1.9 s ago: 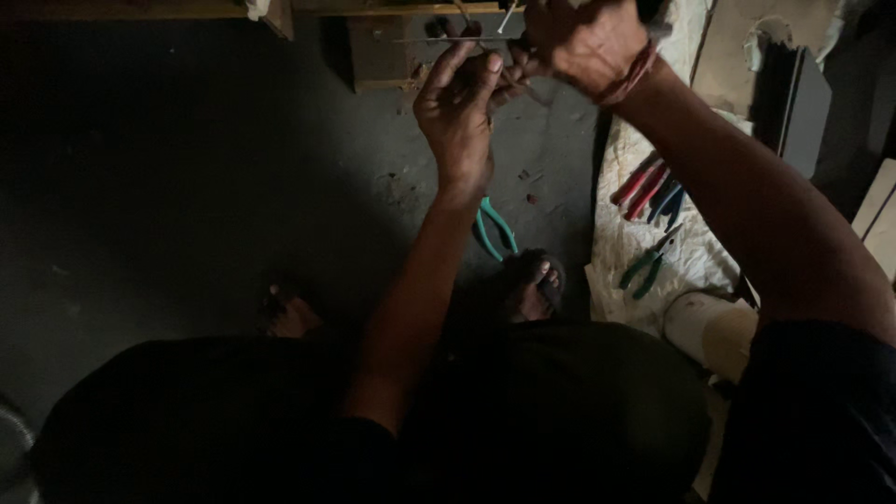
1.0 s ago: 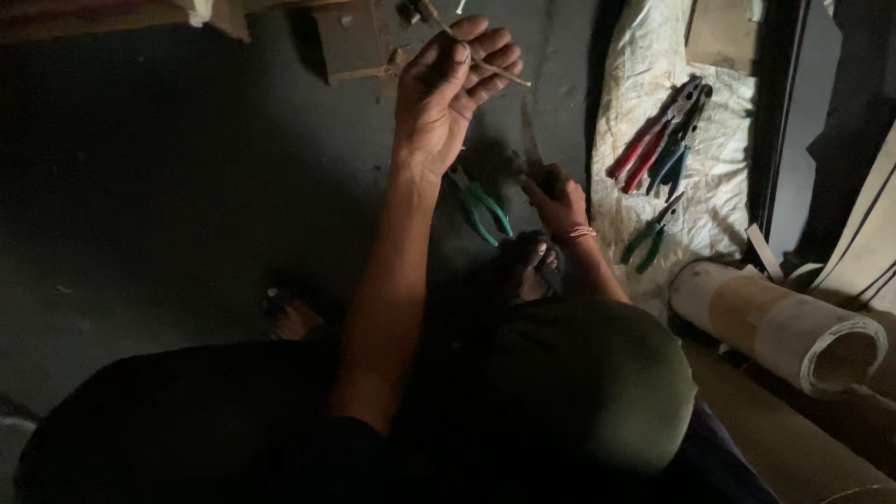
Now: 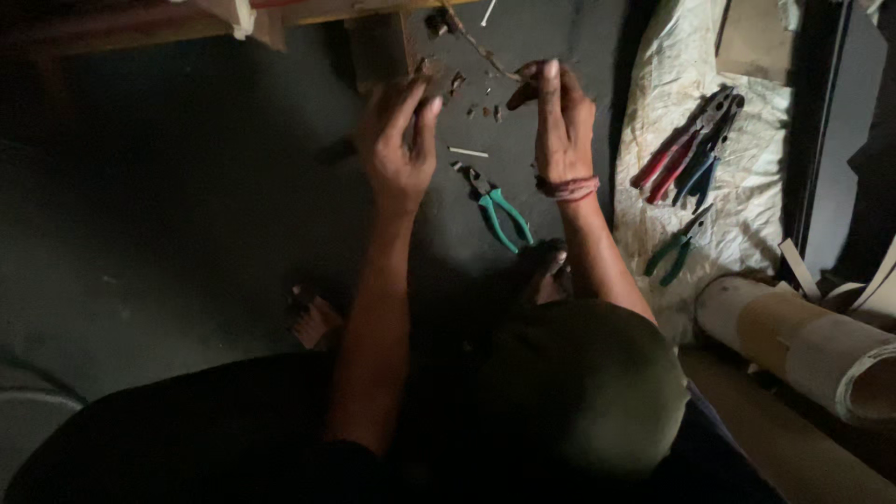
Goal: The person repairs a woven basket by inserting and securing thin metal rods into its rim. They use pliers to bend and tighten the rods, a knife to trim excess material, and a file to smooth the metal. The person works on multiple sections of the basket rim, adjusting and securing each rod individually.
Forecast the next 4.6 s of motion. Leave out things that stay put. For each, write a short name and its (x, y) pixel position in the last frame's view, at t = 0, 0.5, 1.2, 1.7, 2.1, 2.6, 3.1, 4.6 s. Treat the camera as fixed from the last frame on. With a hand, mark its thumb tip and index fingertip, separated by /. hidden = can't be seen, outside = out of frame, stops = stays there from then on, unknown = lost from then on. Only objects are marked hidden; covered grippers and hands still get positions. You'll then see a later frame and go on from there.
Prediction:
long knife with dark handle: (399, 112) (389, 104) (387, 86) (384, 93) (380, 91) (394, 98) (374, 90) (411, 120)
left hand: (431, 102)/(427, 73) (434, 70)/(444, 38) (437, 68)/(447, 35) (453, 74)/(448, 37) (450, 73)/(445, 27) (450, 79)/(444, 38) (445, 70)/(449, 28) (455, 81)/(457, 67)
right hand: (557, 66)/(531, 75) (520, 66)/(509, 99) (520, 63)/(511, 96) (522, 60)/(511, 92) (520, 61)/(508, 93) (521, 63)/(509, 95) (523, 65)/(512, 99) (528, 65)/(519, 89)

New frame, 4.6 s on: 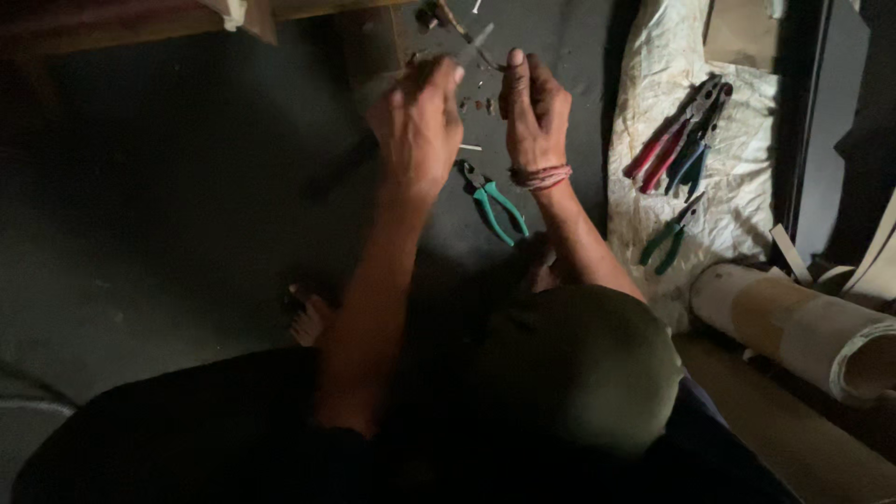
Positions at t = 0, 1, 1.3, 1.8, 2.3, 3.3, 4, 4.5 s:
long knife with dark handle: (402, 115) (507, 162) (507, 162) (507, 162) (507, 162) outside outside outside
thin brown wrapped metal rod: (479, 52) (484, 47) (480, 57) (482, 58) (463, 42) (424, 12) (432, 8) (436, 15)
left hand: (445, 73)/(448, 60) (470, 38)/(481, 35) (474, 42)/(479, 46) (458, 60)/(467, 61) (420, 45)/(429, 41) (419, 35)/(429, 2) (431, 33)/(444, 12) (427, 35)/(438, 13)
right hand: (520, 56)/(511, 81) (531, 67)/(523, 71) (512, 73)/(517, 84) (523, 71)/(518, 78) (505, 159)/(542, 135) outside outside (494, 3)/outside

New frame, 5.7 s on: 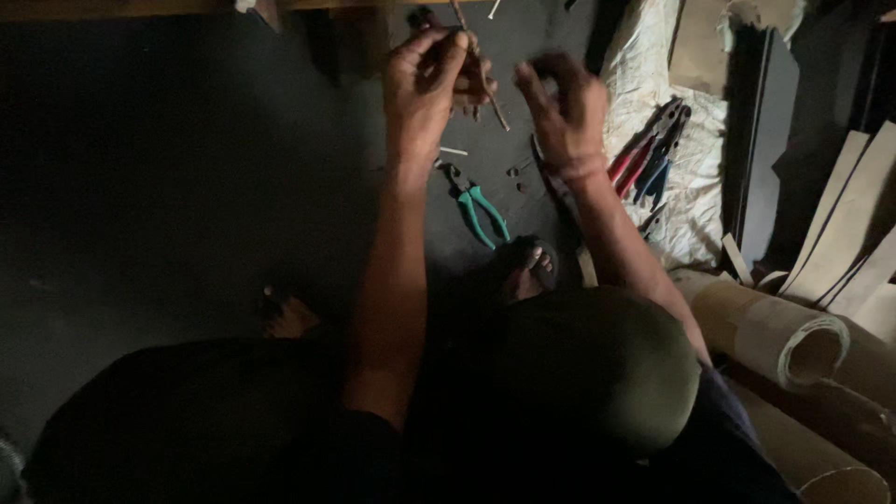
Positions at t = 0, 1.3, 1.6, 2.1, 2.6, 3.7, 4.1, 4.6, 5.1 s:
long knife with dark handle: (557, 189) (557, 189) (562, 185) (566, 181) (560, 99) (526, 25) (529, 24) (514, 29) (528, 60)
thin brown wrapped metal rod: (479, 67) (480, 79) (482, 74) (473, 61) (477, 43) (444, 15) (453, 10) (440, 11) (455, 37)
left hand: (462, 39)/(474, 41) (460, 54)/(453, 61) (467, 54)/(481, 38) (457, 55)/(463, 18) (466, 58)/(461, 11) (440, 48)/(454, 21) (441, 46)/(455, 33) (437, 44)/(455, 21) (442, 48)/(460, 38)
right hand: (523, 78)/(530, 74) (487, 52)/(481, 61) (508, 71)/(486, 82) (538, 161)/(557, 148) (545, 56)/(534, 91) (493, 43)/(518, 58) (488, 51)/(511, 51) (491, 42)/(508, 34) (473, 40)/(499, 34)

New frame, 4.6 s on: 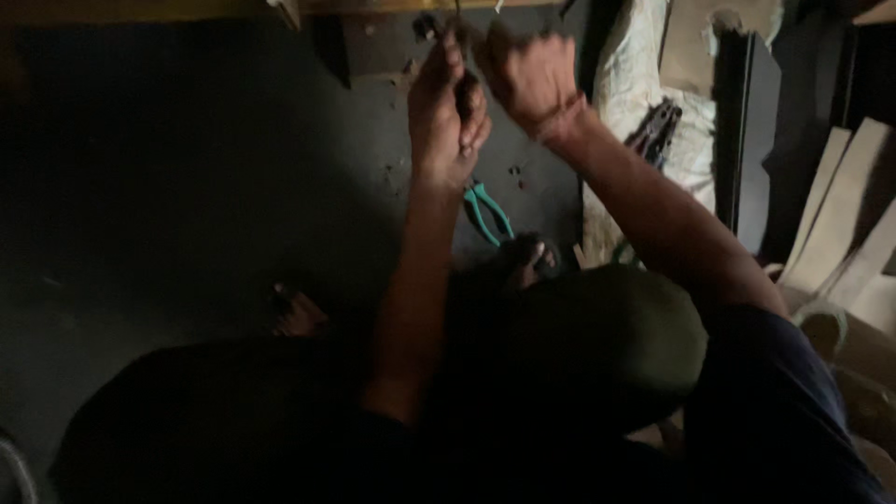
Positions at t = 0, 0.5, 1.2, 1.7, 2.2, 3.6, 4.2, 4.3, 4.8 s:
long knife with dark handle: (525, 59) (540, 87) (594, 215) (578, 206) (536, 168) (574, 202) hidden hidden hidden
thin brown wrapped metal rod: (461, 42) (474, 65) (484, 88) (493, 89) (487, 103) stops
left hand: (457, 72)/(474, 51) (462, 75)/(479, 67) (493, 61)/(496, 69) (489, 61)/(510, 64) (489, 72)/(487, 90) (493, 77)/(499, 74) (490, 81)/(493, 59) (493, 81)/(498, 62) (492, 76)/(498, 64)
right hand: (502, 71)/(517, 63) (487, 68)/(510, 64) (569, 206)/(571, 200) (552, 184)/(559, 192) (528, 127)/(517, 160) (543, 168)/(557, 174) (504, 83)/(498, 77) (504, 81)/(494, 76) (503, 69)/(487, 89)

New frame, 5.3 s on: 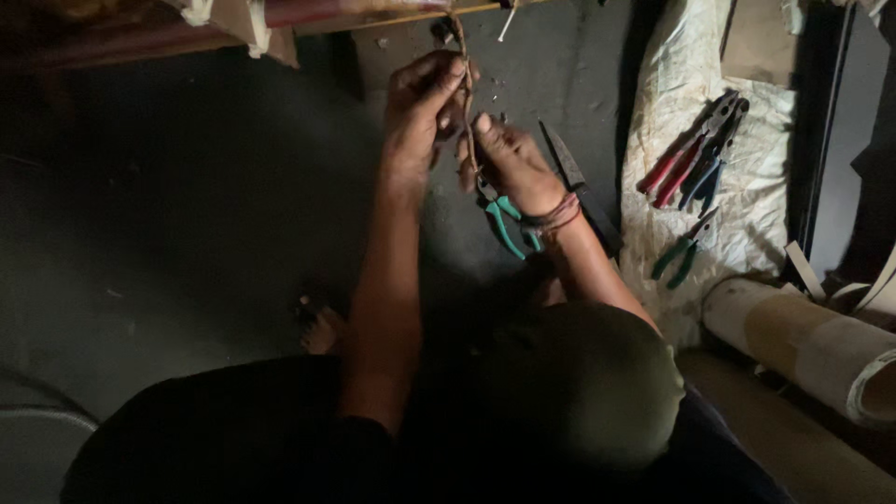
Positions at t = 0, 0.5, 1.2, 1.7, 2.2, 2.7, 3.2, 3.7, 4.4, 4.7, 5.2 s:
thin brown wrapped metal rod: (468, 92) (466, 90) (474, 93) (469, 66) (464, 82) (466, 79) (469, 83) (465, 87) (472, 92) (476, 97) (467, 94)
left hand: (457, 66)/(468, 82) (467, 67)/(458, 77) (466, 73)/(466, 96) (517, 109)/(523, 84) (471, 55)/(470, 60) (467, 54)/(461, 60) (465, 62)/(473, 79) (467, 83)/(481, 91) (476, 111)/(476, 99) (484, 114)/(473, 76) (467, 83)/(470, 86)
right hand: (484, 121)/(471, 159) (472, 139)/(470, 165) (483, 129)/(483, 172) (485, 143)/(467, 141) (474, 115)/(470, 157) (468, 120)/(466, 152) (476, 118)/(468, 157) (477, 126)/(467, 163) (488, 81)/(484, 72) (492, 89)/(492, 96) (476, 131)/(467, 176)

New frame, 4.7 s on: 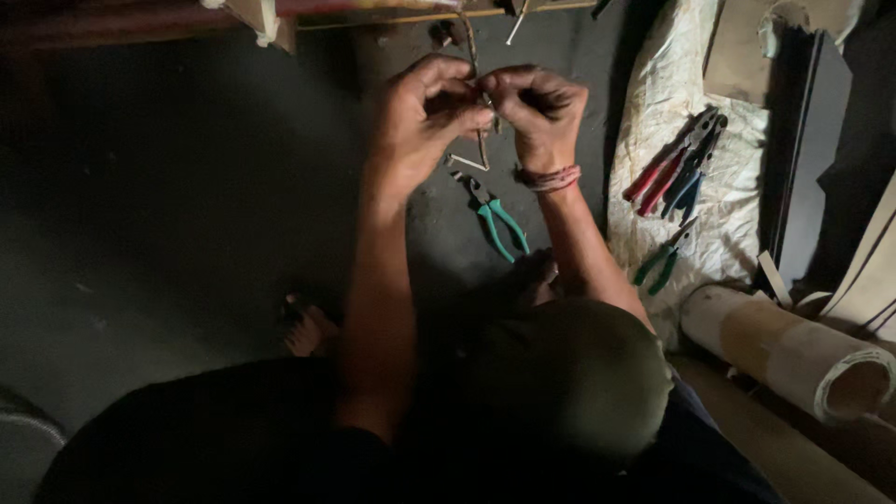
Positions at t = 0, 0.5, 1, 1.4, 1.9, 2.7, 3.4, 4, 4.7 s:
long knife with dark handle: (575, 184) (575, 184) (575, 184) (575, 184) (575, 184) (575, 184) (575, 184) (485, 56) (491, 76)
thin brown wrapped metal rod: (479, 92) (470, 89) (466, 83) (473, 80) (467, 85) (462, 96) (451, 101) (430, 68) (421, 69)
left hand: (487, 109)/(477, 71) (472, 77)/(475, 80) (455, 75)/(456, 71) (454, 68)/(469, 95) (461, 75)/(468, 68) (438, 67)/(448, 56) (422, 92)/(439, 88) (415, 102)/(434, 56) (408, 98)/(426, 69)
right hand: (496, 85)/(496, 92) (479, 127)/(468, 172) (501, 84)/(500, 98) (490, 67)/(462, 76) (493, 97)/(469, 136) (513, 127)/(515, 152) (530, 152)/(552, 139) (464, 48)/(488, 60) (459, 66)/(483, 68)

